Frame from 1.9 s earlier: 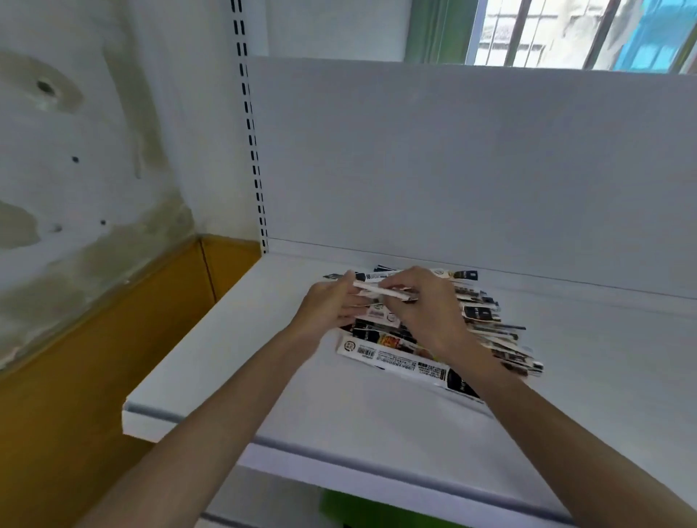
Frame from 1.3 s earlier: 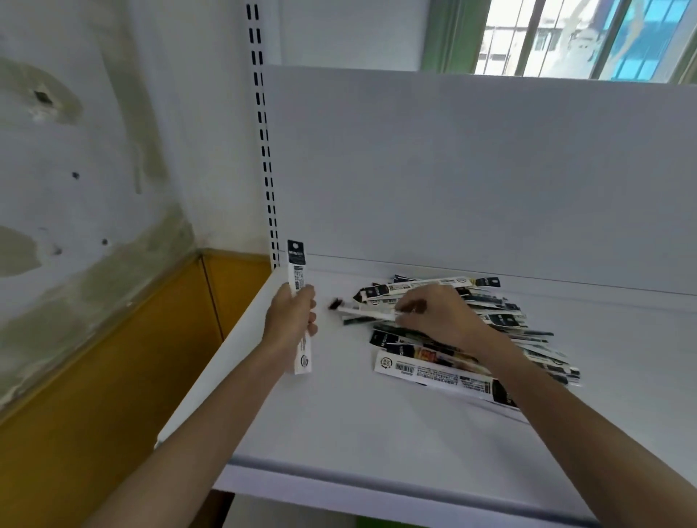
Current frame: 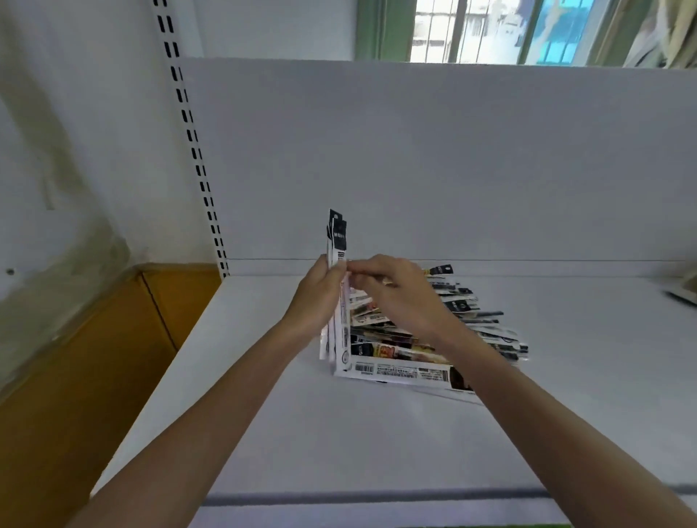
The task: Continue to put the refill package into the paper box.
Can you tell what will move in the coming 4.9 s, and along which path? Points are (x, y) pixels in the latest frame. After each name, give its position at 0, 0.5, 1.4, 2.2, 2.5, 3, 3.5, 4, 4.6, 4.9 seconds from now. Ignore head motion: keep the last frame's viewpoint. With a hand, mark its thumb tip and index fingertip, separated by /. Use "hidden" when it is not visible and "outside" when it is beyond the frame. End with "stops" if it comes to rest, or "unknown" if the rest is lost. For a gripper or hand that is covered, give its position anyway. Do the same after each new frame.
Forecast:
bunch of black-and-white refill packages: (337, 288) (671, 310) outside outside outside outside outside outside outside outside
left hand: (338, 252)/(348, 252) outside outside outside outside outside outside outside outside outside
right hand: (355, 271)/(337, 263) outside outside outside outside outside outside outside outside outside

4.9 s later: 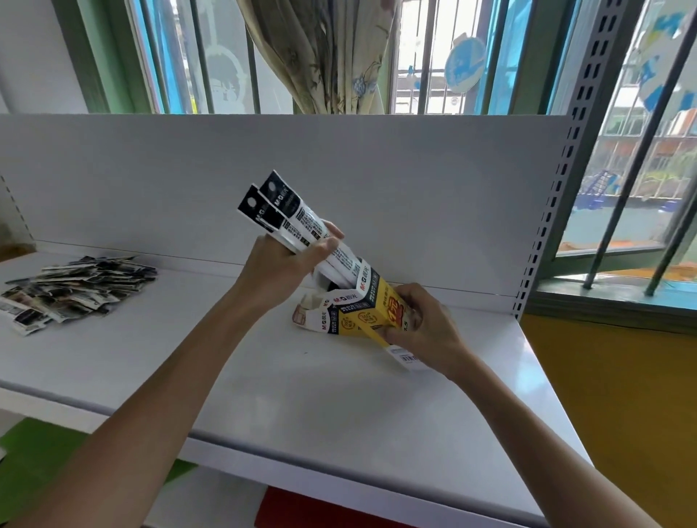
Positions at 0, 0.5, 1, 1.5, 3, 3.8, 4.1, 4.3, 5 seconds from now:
bunch of black-and-white refill packages: (309, 235) (304, 231) (272, 218) (256, 241) (265, 258) (274, 274) (288, 280) (289, 269) (310, 304)
yellow paper box: (381, 314) (372, 319) (374, 319) (369, 325) (356, 328) (348, 321) (352, 314) (350, 314) (358, 322)
left hand: (334, 237)/(341, 236) (337, 243)/(334, 235) (308, 227)/(309, 207) (301, 249)/(305, 243) (305, 264)/(309, 251) (292, 266)/(288, 278) (317, 280)/(312, 272) (316, 267)/(313, 270) (304, 288)/(310, 287)
right hand: (377, 332)/(385, 298) (366, 337)/(373, 301) (383, 341)/(375, 307) (378, 344)/(369, 311) (366, 345)/(359, 311) (350, 347)/(354, 304) (348, 340)/(355, 298) (348, 339)/(354, 292) (358, 345)/(361, 295)

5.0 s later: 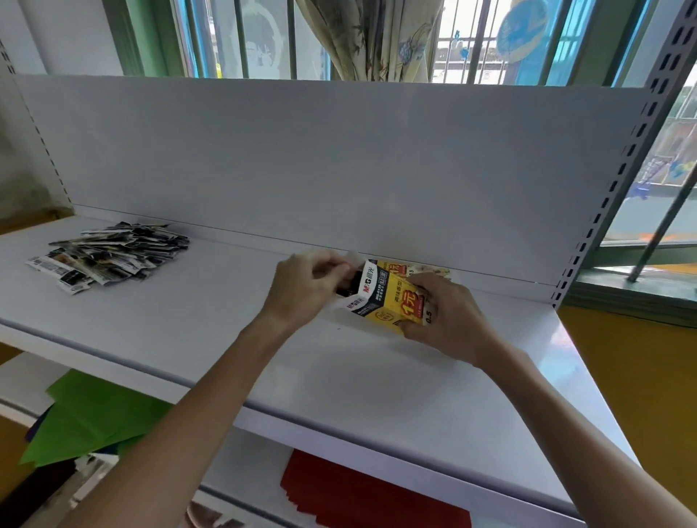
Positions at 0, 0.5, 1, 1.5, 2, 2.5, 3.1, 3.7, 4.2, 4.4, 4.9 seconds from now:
yellow paper box: (403, 302) (418, 326) stops
bunch of black-and-white refill packages: hidden hidden hidden hidden hidden hidden (80, 246) (47, 206) (69, 220) (48, 203) (35, 207)
left hand: (345, 265)/(352, 264) (319, 318)/(328, 309) outside/(2, 306) outside outside (24, 249)/(39, 237) (72, 249)/(92, 234) (40, 212)/(54, 209) (59, 222)/(64, 223) (42, 204)/(54, 204) (37, 210)/(44, 208)
right hand: (396, 325)/(401, 275) (394, 327)/(391, 285) (90, 286)/(94, 244) outside (35, 229)/(34, 213) (88, 247)/(95, 239) (82, 221)/(77, 221) (100, 243)/(105, 239) (90, 222)/(96, 206) (90, 243)/(100, 241) (47, 177)/(40, 177)

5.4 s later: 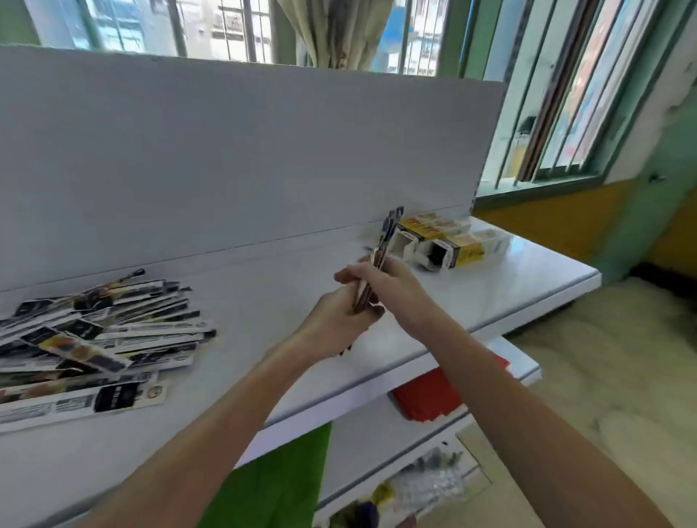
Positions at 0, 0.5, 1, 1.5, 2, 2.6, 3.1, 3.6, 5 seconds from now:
yellow paper box: (468, 250) (468, 250) (461, 255) (466, 224) (500, 224) (504, 225) (509, 220) (503, 222) (519, 216)
bunch of black-and-white refill packages: (372, 272) (582, 265) (520, 213) (507, 204) (583, 105) (562, 126) (582, 108) (578, 113) (494, 174)
left hand: (377, 304)/(378, 310) (483, 274)/(465, 260) (463, 260)/(433, 246) (467, 204)/(469, 185) (517, 204)/(513, 198) (503, 217)/(515, 202) (510, 206)/(518, 195) (510, 208)/(503, 186) (499, 209)/(500, 178)
right hand: (347, 265)/(342, 278) (543, 259)/(546, 263) (500, 212)/(497, 212) (492, 219)/(480, 215) (565, 89)/(564, 105) (542, 121)/(545, 141) (563, 96)/(561, 112) (557, 105)/(556, 121) (492, 172)/(488, 168)

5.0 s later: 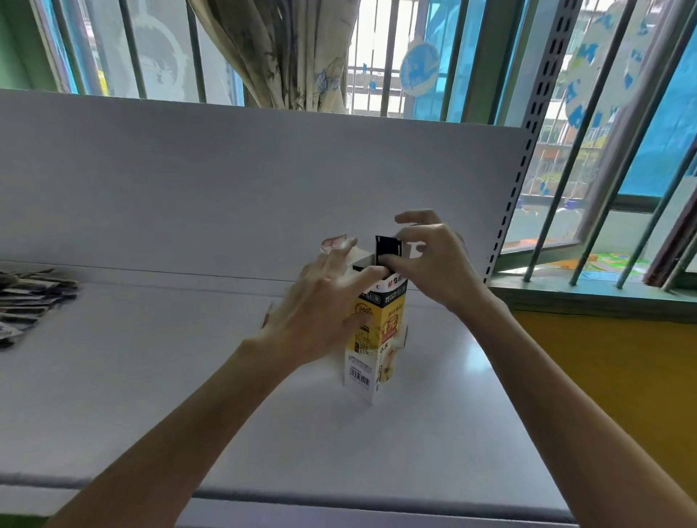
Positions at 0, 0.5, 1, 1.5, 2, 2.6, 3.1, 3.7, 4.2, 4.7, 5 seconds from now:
yellow paper box: (376, 332) (377, 332) (347, 315) (339, 358) (256, 355) stops
bunch of black-and-white refill packages: (388, 256) (375, 266) hidden hidden hidden hidden hidden hidden hidden hidden hidden
left hand: (368, 310)/(383, 263) (369, 316)/(387, 264) (339, 301)/(325, 251) (270, 361)/(242, 337) outside outside outside outside outside outside outside
right hand: (379, 252)/(382, 244) (379, 263)/(376, 267) (360, 302)/(366, 265) (329, 363)/(319, 312) outside outside outside outside outside outside outside

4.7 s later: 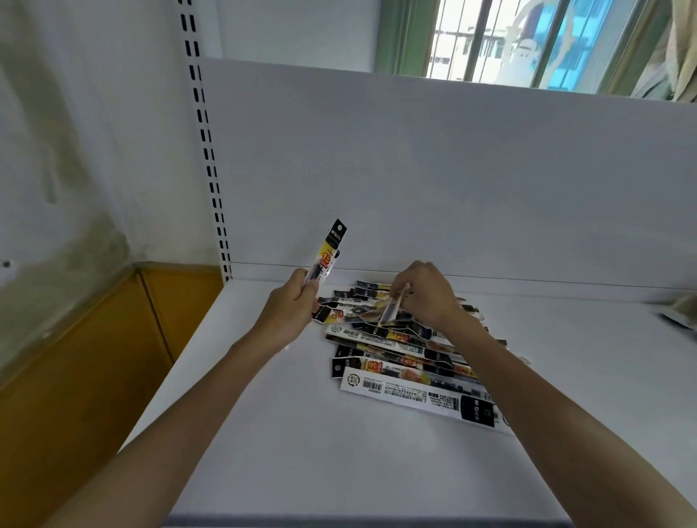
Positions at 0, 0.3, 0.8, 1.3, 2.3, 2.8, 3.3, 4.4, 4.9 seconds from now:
bunch of black-and-white refill packages: (319, 272) (334, 275) (486, 283) outside outside outside outside outside outside
left hand: (315, 276)/(321, 277) (333, 274)/(339, 272) (492, 277)/(495, 277) outside outside outside outside outside outside
right hand: (399, 297)/(389, 294) (392, 284)/(380, 272) (527, 275)/(519, 264) outside outside outside outside outside outside

